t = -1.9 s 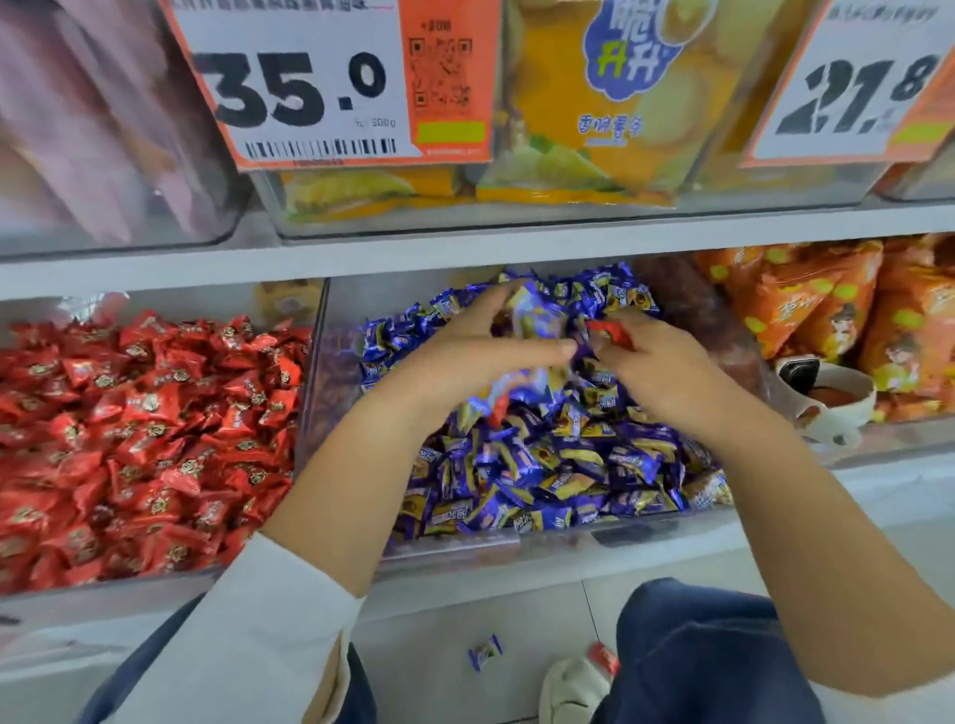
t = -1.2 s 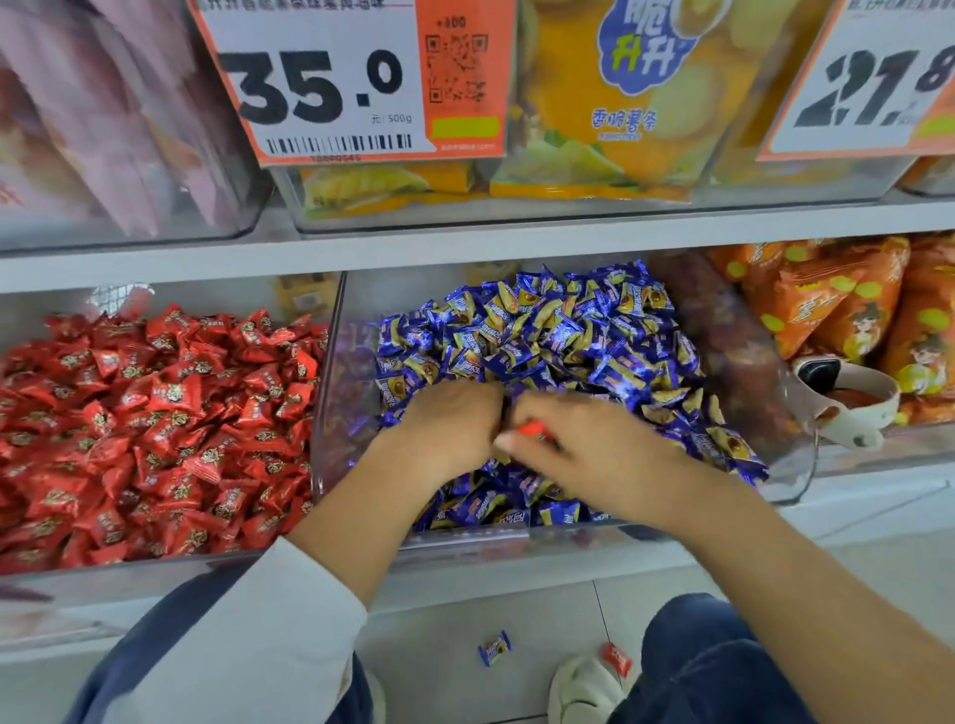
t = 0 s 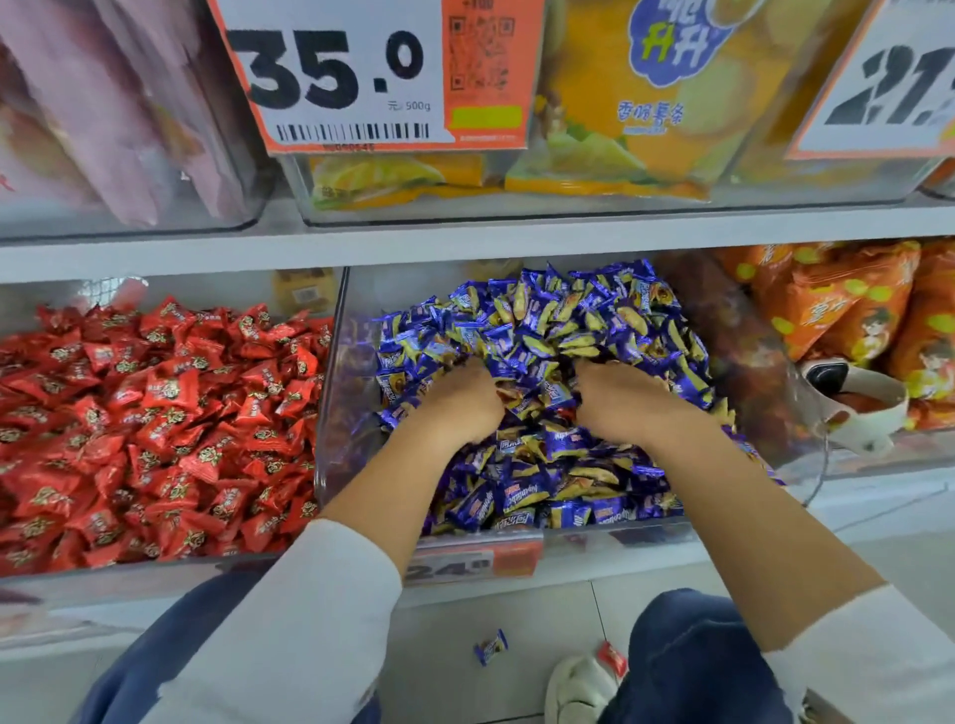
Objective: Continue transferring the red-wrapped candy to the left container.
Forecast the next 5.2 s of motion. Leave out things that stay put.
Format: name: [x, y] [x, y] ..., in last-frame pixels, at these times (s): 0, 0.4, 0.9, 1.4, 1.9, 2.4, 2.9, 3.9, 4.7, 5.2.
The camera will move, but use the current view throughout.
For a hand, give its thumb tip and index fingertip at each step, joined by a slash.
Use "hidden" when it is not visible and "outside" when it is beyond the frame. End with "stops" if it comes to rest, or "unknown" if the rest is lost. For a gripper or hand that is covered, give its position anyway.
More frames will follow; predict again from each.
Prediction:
red-wrapped candies: hidden hidden hidden hidden hidden [514, 383] [542, 351] [545, 378] [523, 380] [593, 365]
left hand: [476, 405]/[468, 360] [498, 387]/[523, 337] [422, 360]/[468, 331] [457, 403]/[458, 379] [412, 394]/[425, 402] [447, 435]/[481, 390] [452, 389]/[450, 365] [441, 417]/[479, 386] [447, 440]/[430, 440] [462, 440]/[467, 404]
right hand: [587, 402]/[576, 369] [564, 413]/[536, 383] [644, 371]/[590, 345] [546, 386]/[529, 364] [517, 407]/[469, 368] [521, 385]/[510, 364] [524, 352]/[531, 354] [560, 374]/[535, 361] [506, 378]/[507, 375] [570, 359]/[589, 359]

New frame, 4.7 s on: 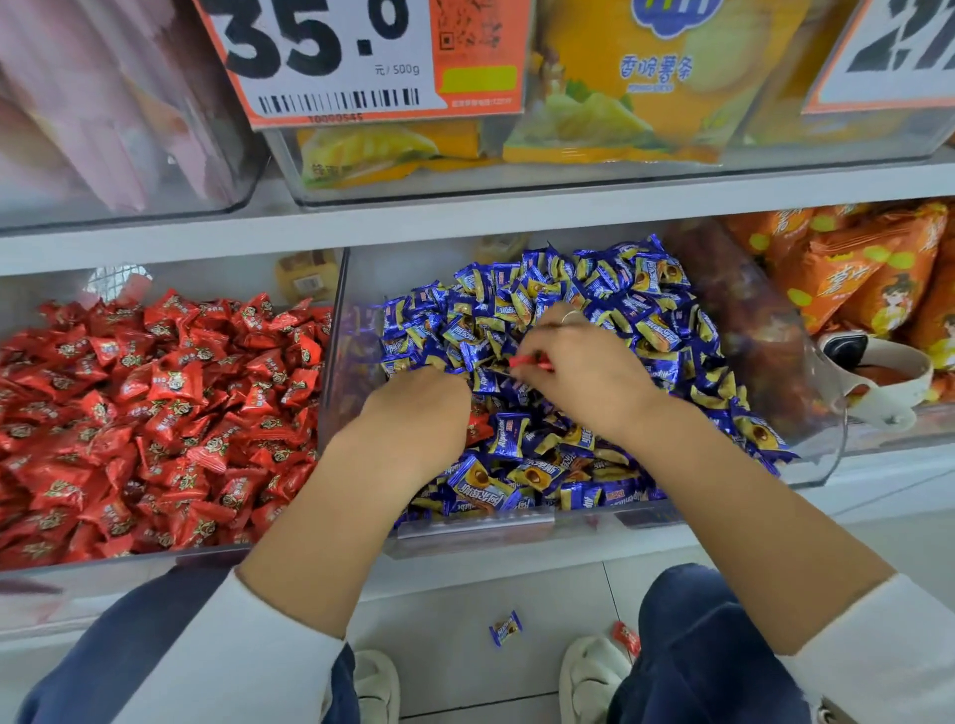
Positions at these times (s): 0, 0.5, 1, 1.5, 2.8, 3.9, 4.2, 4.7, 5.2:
red-wrapped candies: [530, 363] [601, 345] [639, 325] [405, 336] hidden hidden hidden hidden hidden
red-wrapped candies: [479, 425] [491, 418] [489, 401] [22, 345] hidden hidden hidden hidden hidden
left hand: [454, 425]/[437, 426] [469, 425]/[473, 388] [488, 413]/[473, 379] [269, 320]/[266, 336] [544, 353]/[539, 327] [493, 344]/[455, 350] [594, 309]/[540, 331] [598, 268]/[640, 324] [494, 362]/[514, 362]
right hand: [511, 361]/[513, 358] [577, 339]/[597, 339] [611, 317]/[631, 318] [357, 314]/[382, 342] [684, 440]/[675, 430] [668, 390]/[659, 397] [665, 393]/[666, 407] [698, 368]/[692, 384] [655, 394]/[615, 339]

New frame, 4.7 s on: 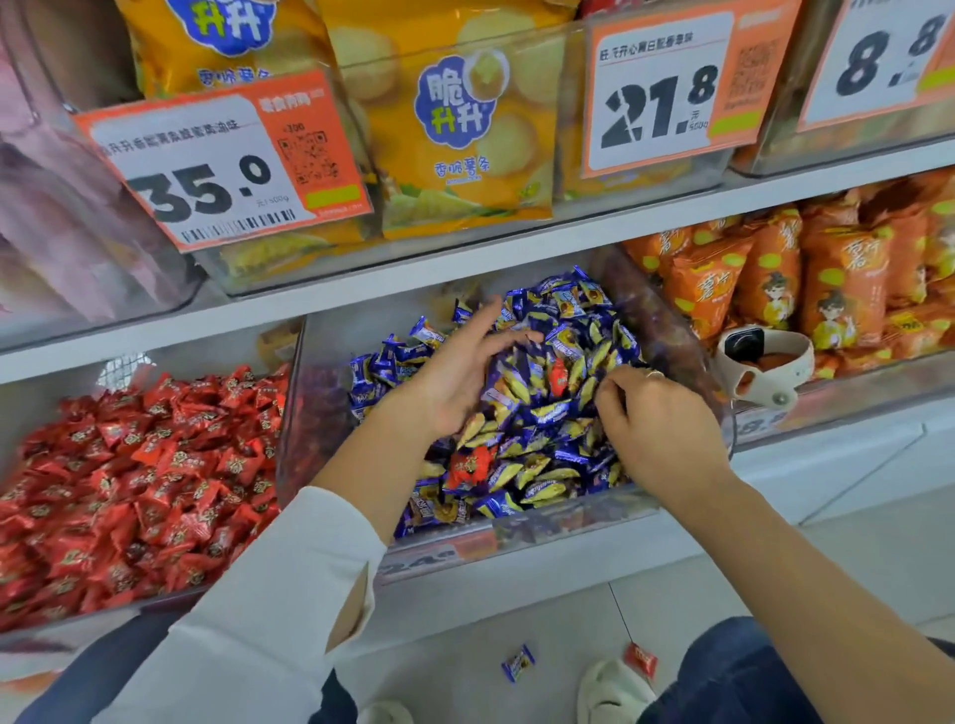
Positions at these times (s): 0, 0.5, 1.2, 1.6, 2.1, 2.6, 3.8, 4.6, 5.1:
red-wrapped candy: [469, 467] [469, 467] [459, 443] [426, 410] [417, 406] [244, 406] hidden hidden hidden
red-wrapped candy: [558, 378] [558, 378] [540, 380] [529, 381] [434, 402] hidden hidden hidden hidden
left hand: [506, 305]/[554, 347] [430, 396]/[450, 394] [463, 451]/[482, 433] [426, 403]/[430, 399] [449, 410]/[438, 402] [273, 364]/[295, 348] [510, 462]/[551, 416] [476, 388]/[484, 362] [593, 470]/[627, 459]
right hand: [609, 378]/[610, 393] [577, 406]/[539, 362] [518, 387]/[535, 388] [530, 371]/[545, 378] [455, 403]/[444, 400] [592, 376]/[583, 372] [688, 395]/[724, 395] [691, 400]/[716, 399] [693, 397]/[714, 388]

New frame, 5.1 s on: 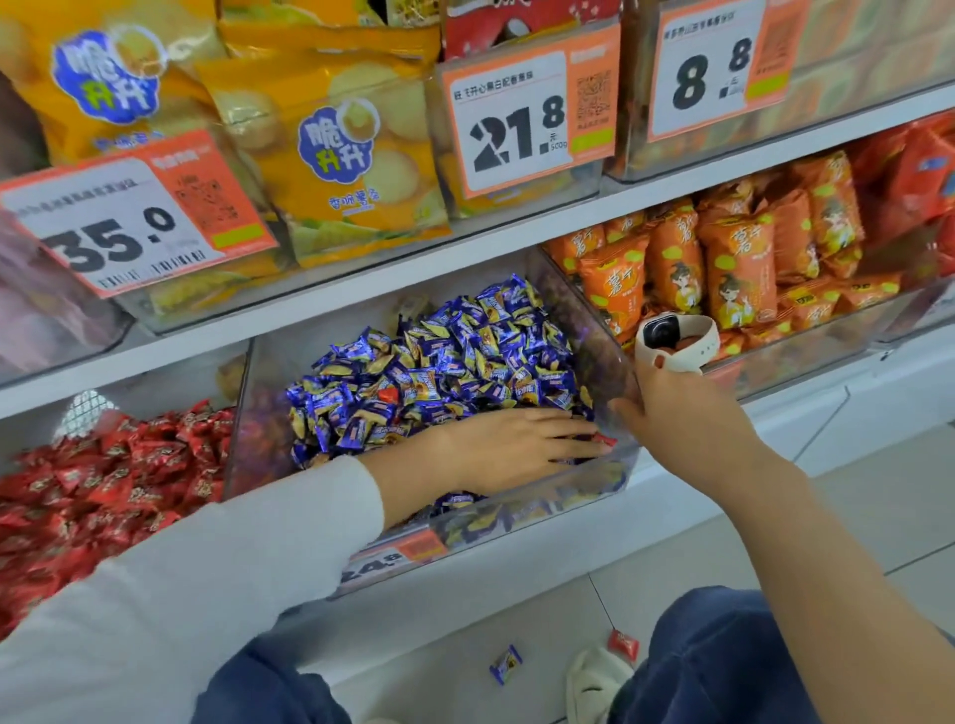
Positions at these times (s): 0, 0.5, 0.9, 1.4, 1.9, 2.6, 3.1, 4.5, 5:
red-wrapped candy: [388, 394] [388, 394] [388, 394] [388, 394] [388, 394] hidden hidden hidden [277, 432]
red-wrapped candy: [604, 440] [604, 440] [604, 440] hidden hidden hidden [509, 463] [517, 375] [398, 417]
left hand: [537, 462]/[570, 449] [503, 396]/[533, 359] [405, 404]/[405, 362] [521, 462]/[528, 410] [452, 451]/[455, 420] [319, 455]/[327, 413] [325, 419]/[320, 367] [365, 443]/[357, 416] [410, 432]/[386, 371]
right hand: [612, 384]/[633, 374] [614, 381]/[633, 376] [612, 386]/[634, 384] [618, 387]/[639, 381] [602, 379]/[646, 373] [444, 470]/[435, 421] [476, 452]/[490, 426] [499, 369]/[484, 357] [379, 401]/[349, 394]

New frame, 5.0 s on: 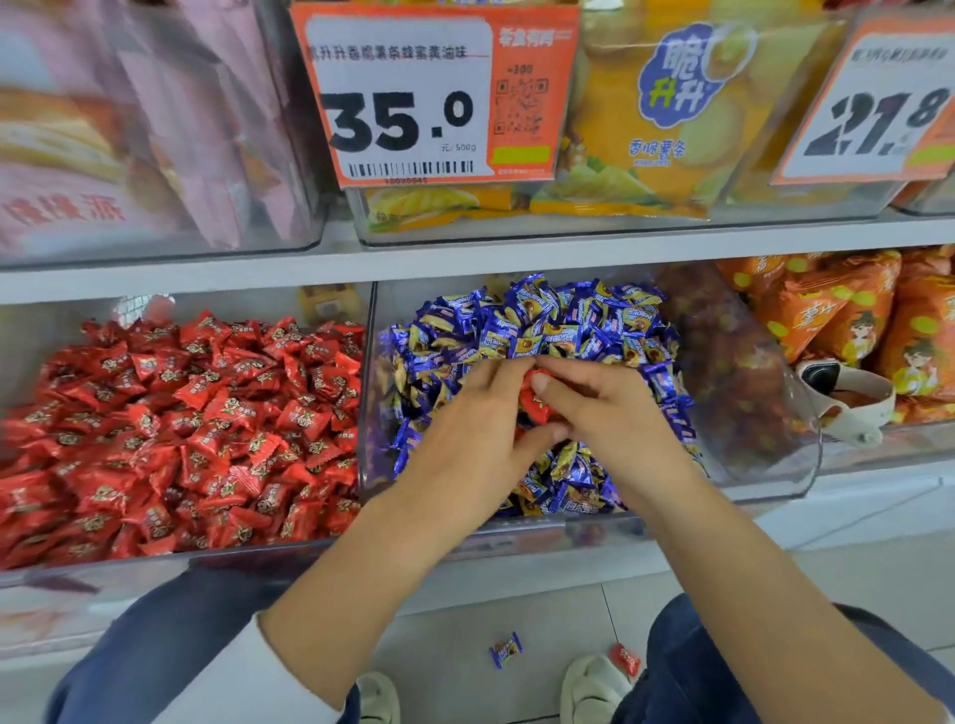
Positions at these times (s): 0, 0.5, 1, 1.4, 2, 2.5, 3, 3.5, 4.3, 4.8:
red-wrapped candy: [533, 403] [309, 344] hidden hidden hidden hidden hidden hidden hidden hidden
left hand: [562, 419]/[543, 346] [347, 348]/[317, 305] [400, 383]/[364, 310] [387, 387]/[360, 309] [392, 391]/[365, 312] [389, 394]/[367, 315] [390, 390]/[366, 312] [387, 393]/[360, 312] [384, 394]/[371, 323] [385, 391]/[358, 310]
right hand: [535, 377]/[514, 363] [541, 375]/[526, 373] [475, 324]/[500, 293] [500, 429]/[506, 392] [576, 304]/[610, 302] [564, 330]/[550, 358] [586, 295]/[598, 318] [515, 286]/[496, 313] [457, 420]/[459, 352] [593, 320]/[600, 340]

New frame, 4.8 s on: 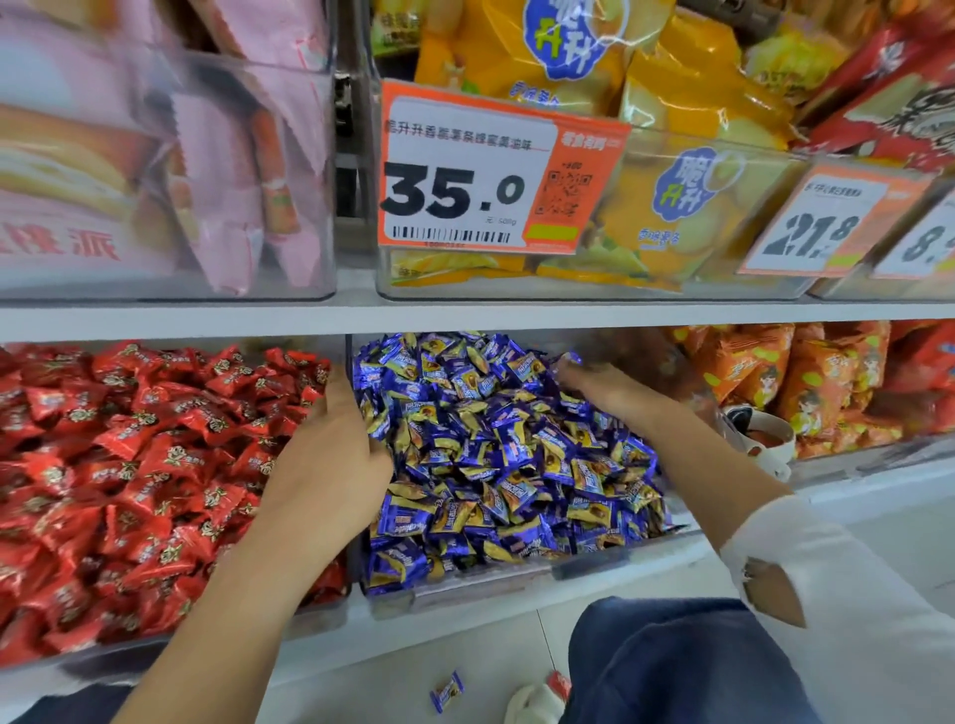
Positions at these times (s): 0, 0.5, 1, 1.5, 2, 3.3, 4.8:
red-wrapped candy: hidden hidden [453, 433] [453, 433] [453, 433] [543, 392] hidden
left hand: [364, 436]/[334, 349] [368, 434]/[336, 348] [367, 438]/[333, 349] [369, 438]/[342, 354] [366, 436]/[339, 351] [364, 438]/[336, 351] [216, 416]/[223, 378]
right hand: [555, 362]/[555, 379] [512, 332]/[505, 345] [566, 350]/[543, 378] [504, 344]/[510, 353] [440, 405]/[439, 375] [542, 387]/[531, 383] [402, 391]/[365, 366]

